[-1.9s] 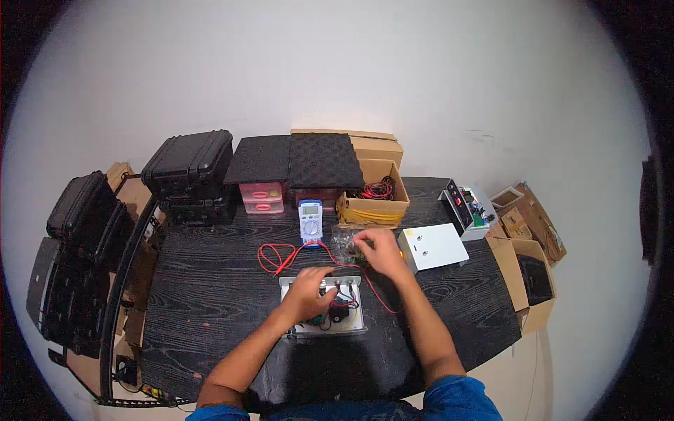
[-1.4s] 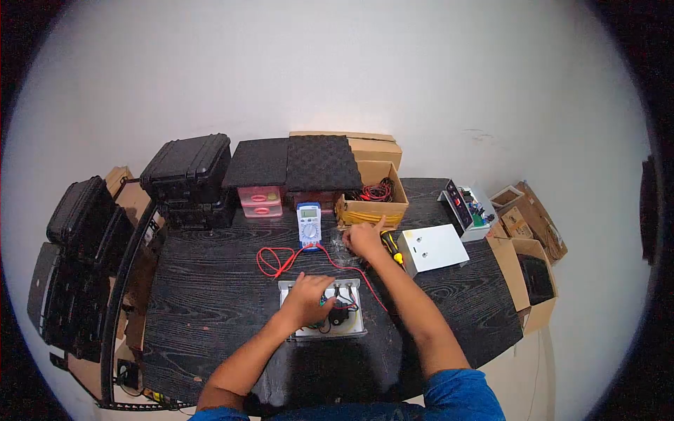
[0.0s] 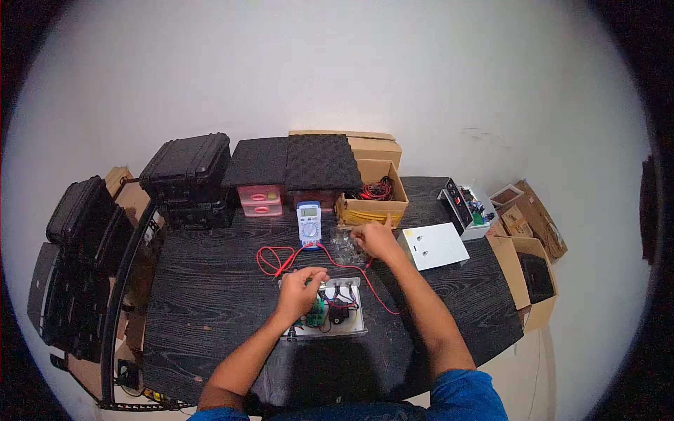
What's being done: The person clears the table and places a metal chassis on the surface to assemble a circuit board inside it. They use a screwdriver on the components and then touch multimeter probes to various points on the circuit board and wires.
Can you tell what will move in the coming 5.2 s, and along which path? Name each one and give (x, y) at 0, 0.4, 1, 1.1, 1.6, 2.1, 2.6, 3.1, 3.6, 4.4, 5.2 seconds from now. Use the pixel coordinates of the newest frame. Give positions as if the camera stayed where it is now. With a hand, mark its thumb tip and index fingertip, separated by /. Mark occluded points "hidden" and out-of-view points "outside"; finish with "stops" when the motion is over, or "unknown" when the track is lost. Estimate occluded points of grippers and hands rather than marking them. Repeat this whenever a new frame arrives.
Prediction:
left hand: (323, 274)/(323, 270) (318, 270)/(320, 266) (321, 272)/(320, 261) (323, 275)/(321, 262) (327, 295)/(329, 276) (326, 293)/(329, 277) (327, 293)/(328, 277) (321, 271)/(323, 267) (324, 275)/(324, 272) stops
right hand: (359, 240)/(356, 237) (346, 239)/(344, 235) (327, 273)/(327, 266) (332, 272)/(332, 266) (358, 242)/(357, 236) (345, 256)/(350, 247) (351, 242)/(353, 238) (324, 266)/(322, 259) (356, 242)/(355, 239) (356, 251)/(359, 244) (368, 235)/(363, 231)

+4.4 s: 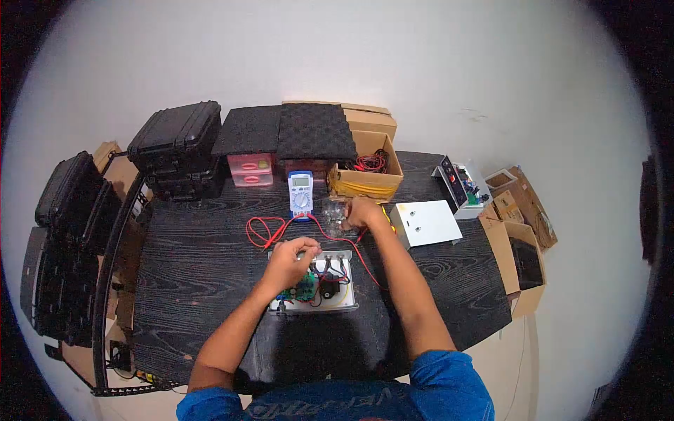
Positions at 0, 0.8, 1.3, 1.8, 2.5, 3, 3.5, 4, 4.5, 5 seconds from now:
right hand: (348, 224)/(351, 217) (360, 208)/(356, 204) (348, 219)/(345, 218) (345, 223)/(341, 221) (345, 228)/(341, 225) (341, 222)/(341, 217) (321, 243)/(317, 240) stops

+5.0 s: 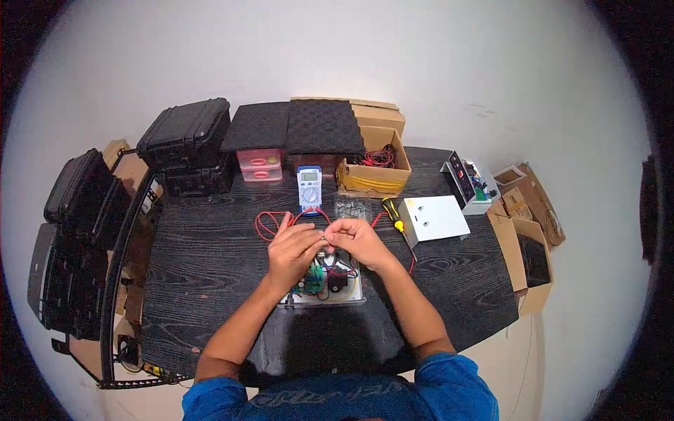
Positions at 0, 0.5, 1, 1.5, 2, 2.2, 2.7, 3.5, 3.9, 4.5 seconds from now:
left hand: (321, 243)/(322, 235) (330, 255)/(332, 250) (333, 268)/(334, 265) (334, 269)/(334, 266) (326, 295)/(329, 248) (323, 310)/(332, 251) (324, 310)/(333, 251) (322, 308)/(332, 259) (321, 308)/(331, 257) (322, 305)/(339, 257)
right hand: (327, 235)/(323, 238) (346, 274)/(347, 258) (349, 290)/(349, 272) (350, 290)/(350, 273) (349, 290)/(346, 270) (349, 291)/(346, 268) (342, 291)/(338, 271) (343, 289)/(338, 270) (343, 289)/(336, 271) (355, 269)/(357, 249)

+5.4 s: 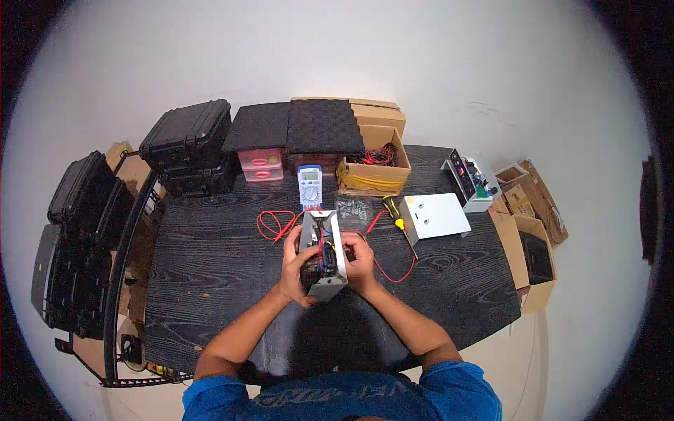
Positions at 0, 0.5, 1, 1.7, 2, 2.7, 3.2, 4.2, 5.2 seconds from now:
open metal chassis with circuit board: (321, 256) (312, 257) (312, 259) (311, 258) (311, 258) (312, 258) (311, 258) (312, 258) (341, 254)
left hand: (323, 299)/(317, 243) (315, 273)/(319, 229) (316, 280)/(330, 244) (321, 281)/(331, 246) (321, 281)/(330, 246) (320, 281)/(329, 246) (320, 284)/(328, 246) (313, 282)/(329, 246) (326, 303)/(312, 225)
right hand: (336, 246)/(338, 242) (330, 247)/(330, 243) (329, 248)/(328, 241) (345, 210)/(343, 210) (343, 210)/(344, 207) (327, 251)/(326, 242) (328, 248)/(325, 245) (328, 252)/(328, 244) (362, 216)/(352, 213)

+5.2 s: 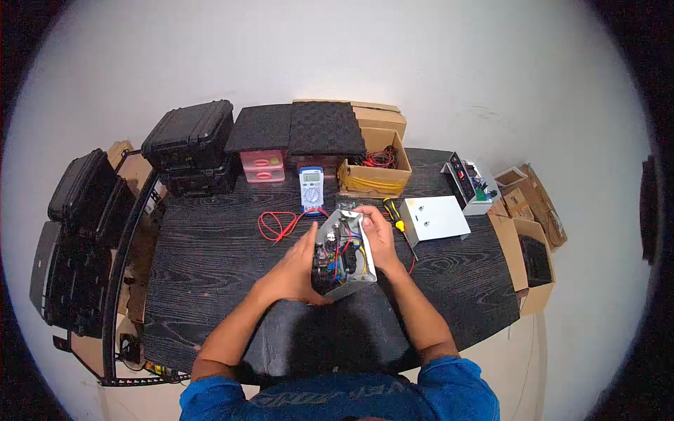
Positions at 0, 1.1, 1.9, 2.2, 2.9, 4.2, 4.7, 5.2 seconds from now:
open metal chassis with circuit board: (342, 255) (320, 274) stops
yellow and black screwdriver: (400, 225) (391, 219) (353, 238) (356, 243) (344, 244) (346, 271) (342, 271) (382, 217)
left hand: (328, 302)/(314, 226) (314, 302)/(325, 240) (320, 306)/(318, 242) stops
right hand: (364, 217)/(354, 213) (392, 226)/(394, 204) (351, 249)/(366, 211) (352, 254)/(370, 223) (339, 254)/(355, 223) (350, 277)/(363, 249) (343, 280)/(356, 255) (377, 221)/(396, 191)

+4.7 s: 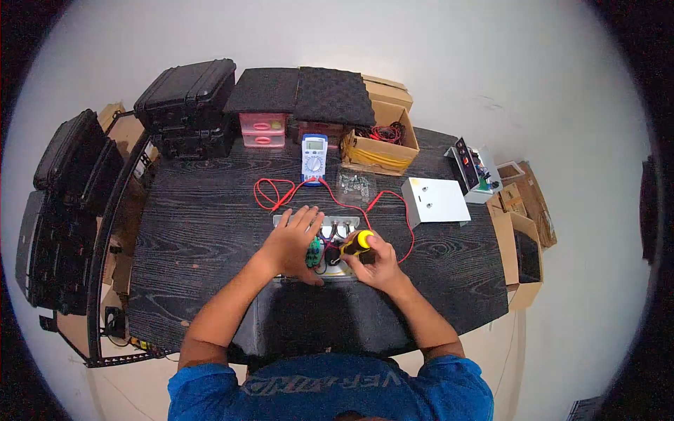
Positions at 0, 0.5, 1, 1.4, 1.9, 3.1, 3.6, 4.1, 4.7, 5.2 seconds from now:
open metal chassis with circuit board: (318, 248) (318, 248) (318, 248) (319, 249) (318, 251) (317, 285) (318, 249) stops
yellow and black screwdriver: (350, 248) (394, 194) (388, 193) (396, 201) stops
left hand: (317, 281)/(320, 214) (316, 282)/(320, 214) (316, 282)/(320, 215) (310, 282)/(320, 215) (283, 250)/(288, 183) (303, 258)/(325, 245) (307, 223)/(301, 215) (304, 218)/(301, 214) (306, 217)/(303, 216) (283, 201)/(288, 202)
right hand: (344, 257)/(365, 231) (383, 197)/(406, 168) (385, 195)/(389, 186) (347, 230)/(347, 209) (348, 266)/(346, 245) (349, 313)/(334, 250) (342, 281)/(335, 221) (354, 232)/(360, 199) (370, 214)/(380, 194) (366, 216)/(376, 203)

